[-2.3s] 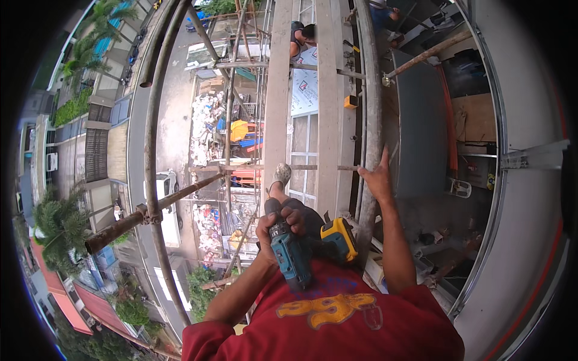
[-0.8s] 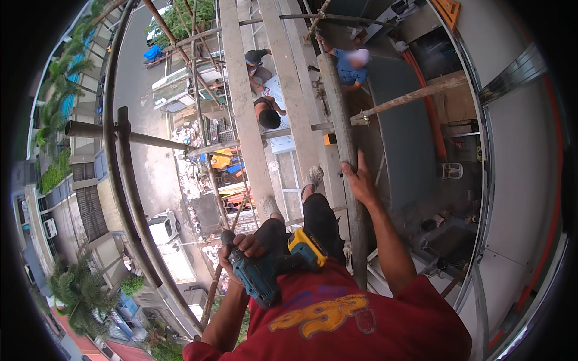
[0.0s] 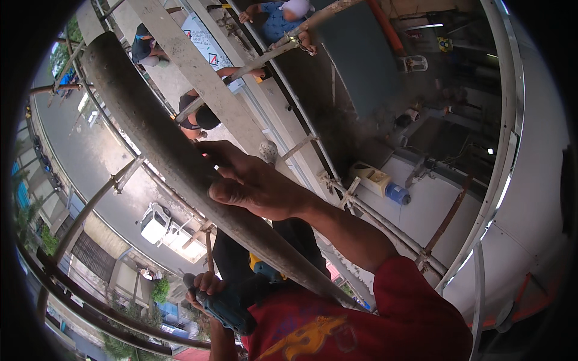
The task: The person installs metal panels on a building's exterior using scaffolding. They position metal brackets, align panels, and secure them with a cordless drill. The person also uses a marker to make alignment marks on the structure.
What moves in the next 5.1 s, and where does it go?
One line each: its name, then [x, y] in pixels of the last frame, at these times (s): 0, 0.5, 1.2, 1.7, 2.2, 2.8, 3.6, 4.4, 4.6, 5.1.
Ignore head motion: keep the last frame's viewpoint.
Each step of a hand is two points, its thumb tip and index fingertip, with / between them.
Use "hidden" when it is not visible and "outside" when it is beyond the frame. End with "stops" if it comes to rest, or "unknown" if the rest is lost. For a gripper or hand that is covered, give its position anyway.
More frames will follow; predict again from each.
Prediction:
teal cordless drill with yellow battery: [237, 296] [245, 279] [249, 264] [248, 274] [244, 296] [255, 295] [282, 317] [286, 317] [292, 313] [309, 309]
metal locking C-clamp pliers: hidden hidden [309, 88] [317, 115] [311, 227] [335, 251] [473, 253] [365, 286] stops
left hand: [189, 292]/[196, 287] [198, 280]/[206, 274] [197, 256]/[206, 252] [204, 276]/[213, 275] [222, 290]/[229, 283] [239, 291]/[246, 284] [272, 322]/[271, 312] [275, 319]/[277, 312] [280, 315]/[282, 309] [301, 307]/[304, 302]
right hand: [214, 188]/[205, 152] [306, 100]/[307, 95] [306, 94]/[309, 94] [319, 120]/[317, 123] [327, 248]/[320, 245] [337, 267]/[334, 262] [474, 262]/[459, 244] [353, 296]/[358, 287] stops

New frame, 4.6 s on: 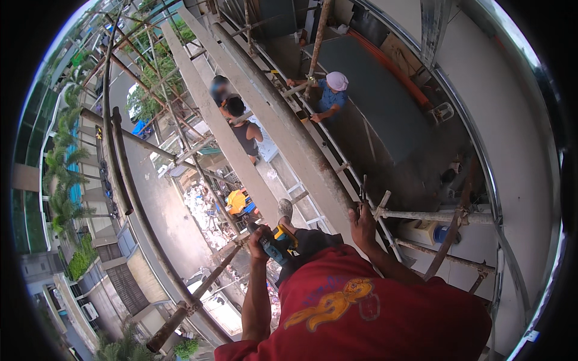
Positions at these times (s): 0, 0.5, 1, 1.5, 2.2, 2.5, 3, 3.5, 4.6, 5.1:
teal cordless drill with yellow battery: [275, 245] [306, 270] [330, 284] [336, 285] [348, 298] [350, 294] [352, 277] hidden [349, 279] [349, 284]
metal locking C-clamp pliers: [363, 193] [361, 194] [362, 198] [361, 198] [363, 201] [360, 198] [358, 197] [358, 193] [372, 214] [372, 216]
left hand: [258, 230]/[264, 232] [294, 256]/[300, 256] [325, 267]/[329, 269] [333, 270]/[335, 273] [348, 281]/[349, 282] [351, 278]/[351, 280] [355, 274]/[357, 276] [362, 264]/[363, 266] [353, 268]/[353, 269] [352, 271]/[353, 272]
right hand: [350, 211]/[358, 205] [349, 208]/[357, 204] [347, 212]/[359, 206] [347, 213]/[360, 208] [346, 212]/[362, 203] [343, 212]/[358, 202] [341, 211]/[354, 201] [342, 212]/[353, 200] [355, 236]/[366, 227] [361, 231]/[367, 226]

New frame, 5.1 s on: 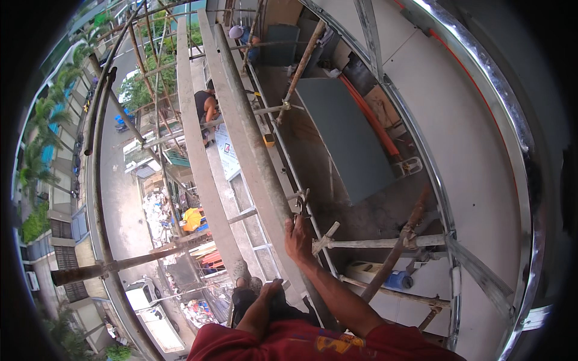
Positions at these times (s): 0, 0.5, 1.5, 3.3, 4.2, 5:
metal locking C-clamp pliers: [301, 208] [304, 202] [394, 234] [306, 254] [306, 253] [305, 239]
left hand: [282, 285]/[283, 286] [247, 239]/[247, 237] [185, 187]/[208, 173] [268, 284]/[270, 286] [286, 282]/[280, 283] [255, 174]/[251, 160]
right hand: [286, 220]/[294, 219] [292, 213]/[294, 213] [396, 242]/[380, 216] [307, 268]/[303, 253] [301, 261]/[302, 250] [296, 247]/[312, 229]

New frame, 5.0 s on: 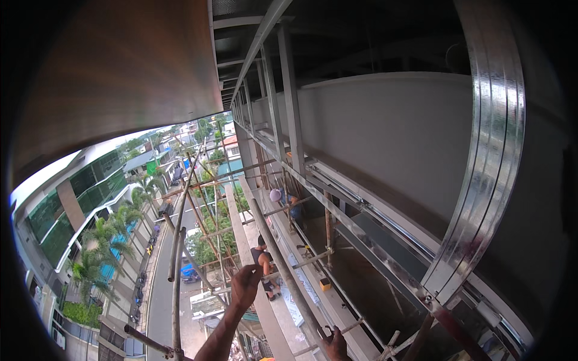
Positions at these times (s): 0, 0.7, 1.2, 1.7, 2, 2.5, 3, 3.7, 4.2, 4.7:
metal locking C-clamp pliers: [329, 333] [280, 224] [314, 12] outside outside outside outside outside outside outside
right hand: [322, 339]/[333, 325] [272, 233]/[271, 220] [284, 17]/[283, 17] outside outside outside outside outside outside outside

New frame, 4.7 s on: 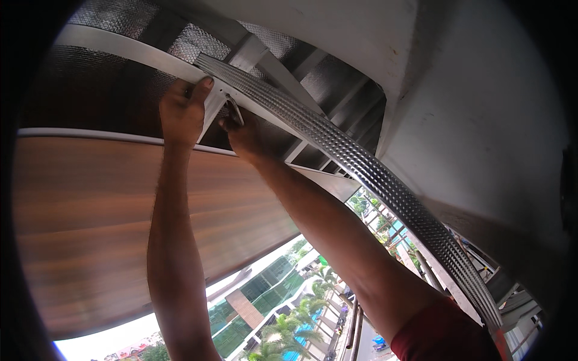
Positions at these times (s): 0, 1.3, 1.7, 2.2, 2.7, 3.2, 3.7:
metal locking C-clamp pliers: [233, 112] [227, 113] [224, 105] [225, 104] [220, 98] [223, 102] [241, 129]
left hand: [207, 81]/[205, 82] [203, 80]/[204, 79] [200, 70]/[199, 72] [202, 71]/[199, 73] [197, 57]/[200, 51] [192, 38]/[193, 45] [214, 47]/[210, 53]
right hand: [220, 120]/[225, 107] [214, 110]/[220, 100] [208, 103]/[215, 92] [216, 104]/[221, 96] [205, 123]/[212, 115] [220, 101]/[231, 95] [221, 127]/[234, 130]

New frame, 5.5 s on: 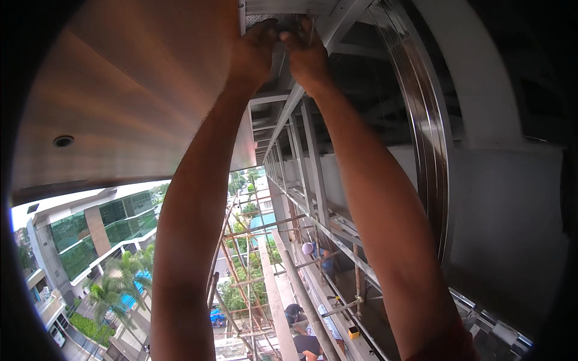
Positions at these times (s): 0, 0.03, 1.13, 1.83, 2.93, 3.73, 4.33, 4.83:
metal locking C-clamp pliers: [300, 32] [300, 32] [306, 27] hidden [282, 298] [273, 324] [281, 321] [282, 316]
left hand: [275, 31]/[273, 27] [276, 28]/[274, 24] [309, 30]/[303, 31] [280, 9]/[283, 11] [265, 288]/[287, 294] [266, 317]/[275, 319] [274, 315]/[281, 317] [277, 310]/[284, 312]
right hand: [282, 33]/[293, 15] [283, 33]/[293, 16] [288, 19]/[292, 11] [290, 21]/[293, 13] [293, 299]/[291, 309] [314, 337]/[316, 343] [322, 328]/[320, 337] [327, 319]/[320, 336]

